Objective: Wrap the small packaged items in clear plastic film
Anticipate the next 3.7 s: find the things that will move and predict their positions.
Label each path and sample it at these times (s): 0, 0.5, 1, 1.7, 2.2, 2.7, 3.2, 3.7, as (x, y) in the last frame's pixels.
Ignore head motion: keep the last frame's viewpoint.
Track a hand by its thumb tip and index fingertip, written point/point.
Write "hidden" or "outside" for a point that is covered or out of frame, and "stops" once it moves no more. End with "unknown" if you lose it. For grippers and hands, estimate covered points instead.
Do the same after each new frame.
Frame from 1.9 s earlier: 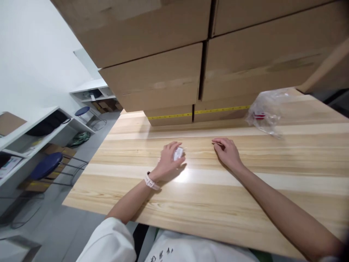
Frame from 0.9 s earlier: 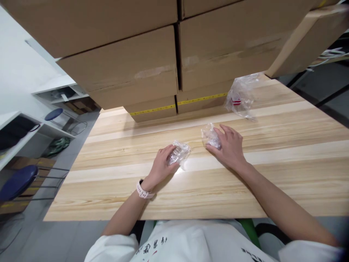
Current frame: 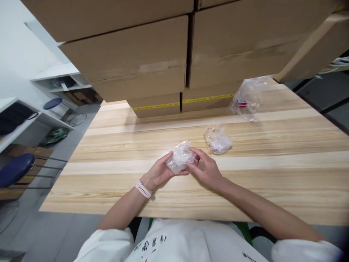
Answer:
clear plastic film sheet: (181, 157) (191, 147) (193, 158) (177, 157) (181, 158) (178, 167) (188, 171) (186, 165)
small beige packaged item: hidden hidden hidden (181, 159) (181, 159) (181, 159) (180, 167) hidden
left hand: (173, 151)/(184, 152) (160, 147)/(165, 147) (173, 158)/(171, 147) (136, 142)/(133, 137) (175, 160)/(181, 145) (164, 171)/(170, 169) (162, 144)/(162, 147) (179, 169)/(184, 161)
right hand: (189, 163)/(185, 151) (216, 150)/(217, 148) (217, 167)/(218, 159) (210, 173)/(208, 172) (199, 162)/(192, 156) (202, 186)/(199, 180) (210, 161)/(209, 164) (195, 171)/(191, 164)

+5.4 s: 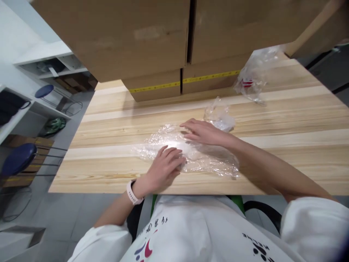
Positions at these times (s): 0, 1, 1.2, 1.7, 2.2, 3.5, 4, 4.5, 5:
clear plastic film sheet: (188, 151) (179, 137) (176, 140) (198, 148) (197, 162) (188, 164) (188, 164) (181, 152) (191, 156)
small purple packaged item: hidden hidden (173, 157) (173, 157) (173, 157) (173, 157) (154, 144) hidden hidden
small beige packaged item: hidden (177, 153) (177, 153) (177, 153) (177, 153) (172, 148) (187, 150) (206, 152) (206, 172)
left hand: (179, 168)/(186, 160) (176, 166)/(188, 164) (174, 173)/(185, 170) (172, 173)/(181, 173) (170, 171)/(174, 176) (166, 156)/(151, 131) (165, 157)/(146, 130) (150, 140)/(150, 143) (194, 153)/(186, 151)
right hand: (186, 138)/(182, 132) (176, 116)/(171, 116) (195, 163)/(193, 163) (224, 171)/(214, 173) (203, 157)/(196, 146) (176, 148)/(169, 144) (159, 147)/(151, 142) (205, 156)/(195, 149) (191, 177)/(184, 167)

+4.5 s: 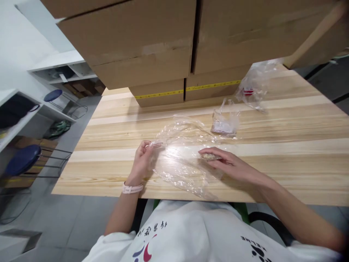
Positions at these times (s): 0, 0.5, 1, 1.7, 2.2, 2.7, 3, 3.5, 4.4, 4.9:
clear plastic film sheet: (184, 156) (194, 160) (312, 113) (261, 86) (268, 80) (266, 77) stops
small beige packaged item: (209, 156) (210, 175) outside hidden hidden hidden hidden hidden hidden hidden
clear plastic film sheet: (225, 121) (225, 121) (225, 121) (225, 121) (225, 121) (225, 121) (225, 122) (198, 143) (194, 135) (179, 143)
small red and white box: (224, 127) (224, 127) (224, 127) (224, 127) (224, 127) (224, 127) (223, 127) (201, 148) (196, 147) (197, 141)
left hand: (154, 143)/(154, 146) (197, 157)/(189, 155) (189, 144)/(187, 141) (194, 149)/(193, 146) (193, 148)/(195, 149) (194, 149)/(197, 150) (196, 151)/(199, 150) (198, 149)/(195, 142) (193, 143)/(190, 142) (160, 135)/(158, 136)
right hand: (207, 161)/(198, 154) (194, 181)/(188, 171) (313, 136)/(320, 122) (245, 94)/(257, 87) (246, 77)/(253, 72) unknown

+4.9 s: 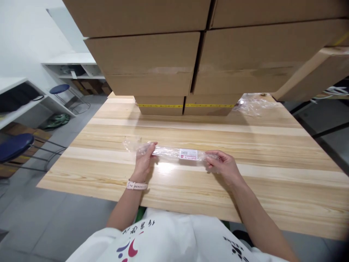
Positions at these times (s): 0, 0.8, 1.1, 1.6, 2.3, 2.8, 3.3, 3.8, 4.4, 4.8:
clear plastic film sheet: (172, 153) (173, 151) (173, 150) (184, 157) (176, 156) (180, 160) (184, 159) (184, 159) (187, 156) (196, 158)
small red and white box: (188, 154) (190, 153) (191, 155) (195, 161) (195, 166) (195, 171) (198, 169) (197, 177) (195, 173) (193, 170)
left hand: (155, 143)/(154, 144) (135, 143)/(128, 138) (187, 161)/(190, 151) (180, 149)/(181, 146) (194, 170)/(195, 162) (187, 171)/(195, 169) (196, 169)/(200, 168) (192, 174)/(202, 177) (198, 177)/(201, 176) (194, 181)/(197, 178)
right hand: (206, 157)/(207, 154) (219, 155)/(220, 147) (201, 161)/(197, 155) (214, 156)/(212, 152) (207, 158)/(203, 156) (203, 157)/(204, 160) (215, 152)/(214, 154) (203, 156)/(203, 160) (218, 150)/(217, 153) (232, 147)/(231, 150)

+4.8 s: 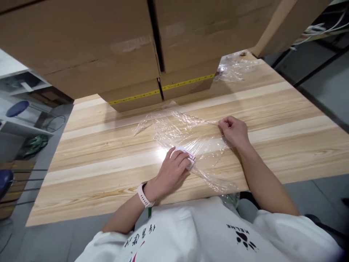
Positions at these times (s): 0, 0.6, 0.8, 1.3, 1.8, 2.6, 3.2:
clear plastic film sheet: (188, 142) (187, 141) (186, 138) (186, 138) (186, 138) (183, 170) (193, 139)
small red and white box: (187, 156) (188, 152) (188, 152) (189, 152) (185, 150) (210, 186) (204, 132)
small red and white box: hidden (181, 166) (184, 169) (176, 153) hidden hidden hidden
left hand: (189, 168)/(192, 164) (185, 174)/(178, 169) (186, 172)/(181, 164) (183, 160)/(175, 147) (180, 162)/(176, 146) (191, 137)/(186, 143) (158, 147)/(159, 144)
right hand: (220, 121)/(220, 124) (227, 121)/(225, 119) (213, 133)/(209, 130) (188, 163)/(186, 141) (184, 161)/(182, 144) (210, 192)/(202, 178) (205, 138)/(200, 129)

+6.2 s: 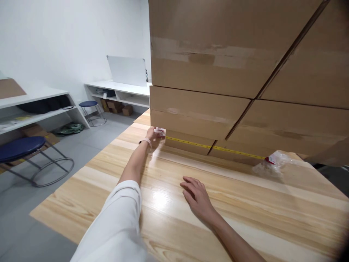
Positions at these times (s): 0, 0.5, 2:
film-wrapped small white packet: (160, 132) (153, 158) (231, 215)
film-wrapped small white packet: hidden (154, 169) (192, 162)
left hand: (160, 128)/(159, 127) (150, 171)/(153, 160) (237, 232)/(240, 211)
right hand: (185, 190)/(179, 187) (185, 188)/(184, 177) (226, 222)/(226, 199)

